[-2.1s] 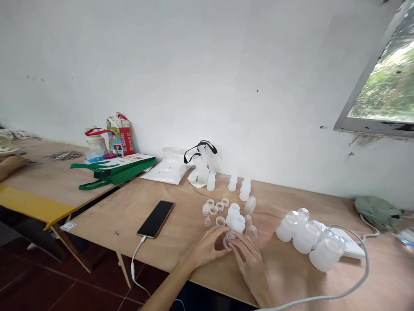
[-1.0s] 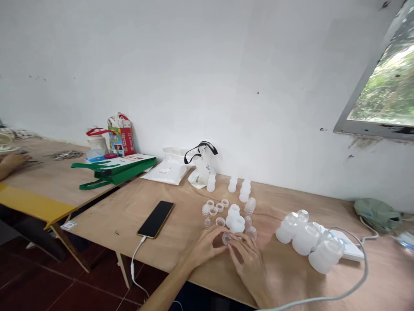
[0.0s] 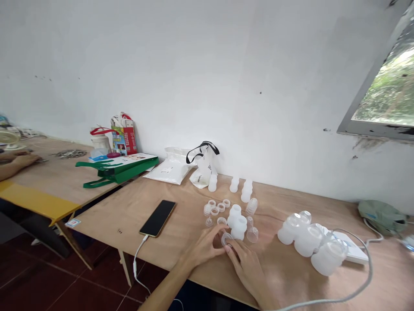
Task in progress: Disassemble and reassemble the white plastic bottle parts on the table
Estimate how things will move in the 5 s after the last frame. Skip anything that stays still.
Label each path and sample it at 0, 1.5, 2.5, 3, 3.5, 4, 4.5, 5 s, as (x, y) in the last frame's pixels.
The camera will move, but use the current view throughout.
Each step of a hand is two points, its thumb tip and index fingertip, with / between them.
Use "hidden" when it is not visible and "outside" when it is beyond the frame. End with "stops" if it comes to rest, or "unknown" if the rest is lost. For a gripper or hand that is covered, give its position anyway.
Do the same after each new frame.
left hand: (228, 249)/(229, 230) (222, 251)/(225, 243) (226, 237)/(234, 231) (230, 240)/(235, 238) (230, 239)/(236, 239) (230, 240)/(234, 244) stops
right hand: (228, 247)/(223, 244) (221, 251)/(219, 240) (231, 244)/(228, 236) (232, 240)/(232, 244) (233, 241)/(232, 246) (232, 241)/(234, 248) (230, 241)/(231, 242) (232, 242)/(230, 242)

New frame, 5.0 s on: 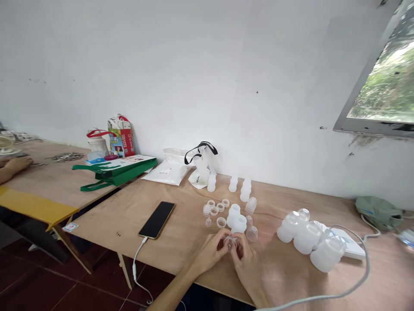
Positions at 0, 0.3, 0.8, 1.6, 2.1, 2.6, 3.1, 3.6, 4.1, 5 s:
clear bottle nipple with screw ring: (230, 242) (227, 235) (231, 235) (235, 236) (228, 242) (253, 232) (238, 247) (251, 237) (243, 236) (240, 240)
white plastic bottle body: (239, 225) (239, 225) (239, 225) (239, 225) (239, 225) (239, 225) (229, 235) (232, 242) (225, 235) (220, 236)
left hand: (231, 242)/(234, 241) (223, 231)/(230, 227) (227, 235)/(229, 219) (235, 253)/(237, 230) (232, 253)/(232, 231) (233, 250)/(233, 226) (231, 248)/(232, 225) (235, 253)/(236, 227) (231, 246)/(228, 227) (227, 245)/(222, 233)
right hand: (232, 242)/(230, 242) (231, 243)/(229, 231) (230, 244)/(228, 229) (236, 243)/(236, 227) (234, 243)/(230, 232) (259, 227)/(257, 226) (242, 235)/(242, 242) (257, 228)/(257, 234) (250, 238)/(247, 231) (245, 242)/(242, 236)

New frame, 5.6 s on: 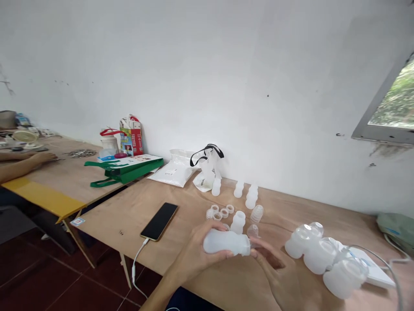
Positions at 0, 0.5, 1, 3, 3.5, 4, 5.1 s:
clear bottle nipple with screw ring: (246, 246) (246, 258) (259, 276) hidden (241, 259) (235, 254) (240, 255)
white plastic bottle body: (224, 243) (223, 251) (239, 274) hidden (225, 249) (216, 241) (222, 251)
left hand: (232, 253)/(225, 234) (228, 245)/(222, 237) (242, 282)/(233, 260) unknown
right hand: (251, 249)/(248, 239) (260, 265)/(254, 265) unknown

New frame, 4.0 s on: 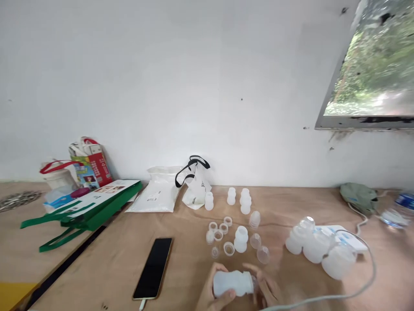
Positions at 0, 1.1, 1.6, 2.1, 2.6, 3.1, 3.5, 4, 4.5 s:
clear bottle nipple with screw ring: (250, 283) (256, 283) (259, 275) (248, 263) (249, 263) (254, 275) (262, 268) (249, 271) (266, 257)
white plastic bottle body: (230, 283) (238, 287) (243, 280) (232, 270) (233, 269) (236, 276) (244, 277) (250, 286) (265, 270)
clear dome bottle cap: (263, 255) (263, 255) (263, 255) (264, 256) (267, 257) (258, 271) (264, 264) (248, 265) (266, 252)
left hand: (234, 294)/(228, 278) (249, 305)/(235, 279) (247, 297)/(239, 270) (224, 266)/(224, 266) (223, 264)/(224, 266) (230, 269)/(228, 270) (241, 278)/(238, 272) (266, 310)/(254, 279) (257, 305)/(248, 275)
right hand: (251, 281)/(246, 276) (257, 284)/(249, 274) (263, 274)/(253, 261) (267, 263)/(262, 245) (275, 263)/(274, 253) (261, 281)/(261, 272) (266, 271)/(261, 257) (253, 291)/(248, 268) (263, 276)/(266, 270)

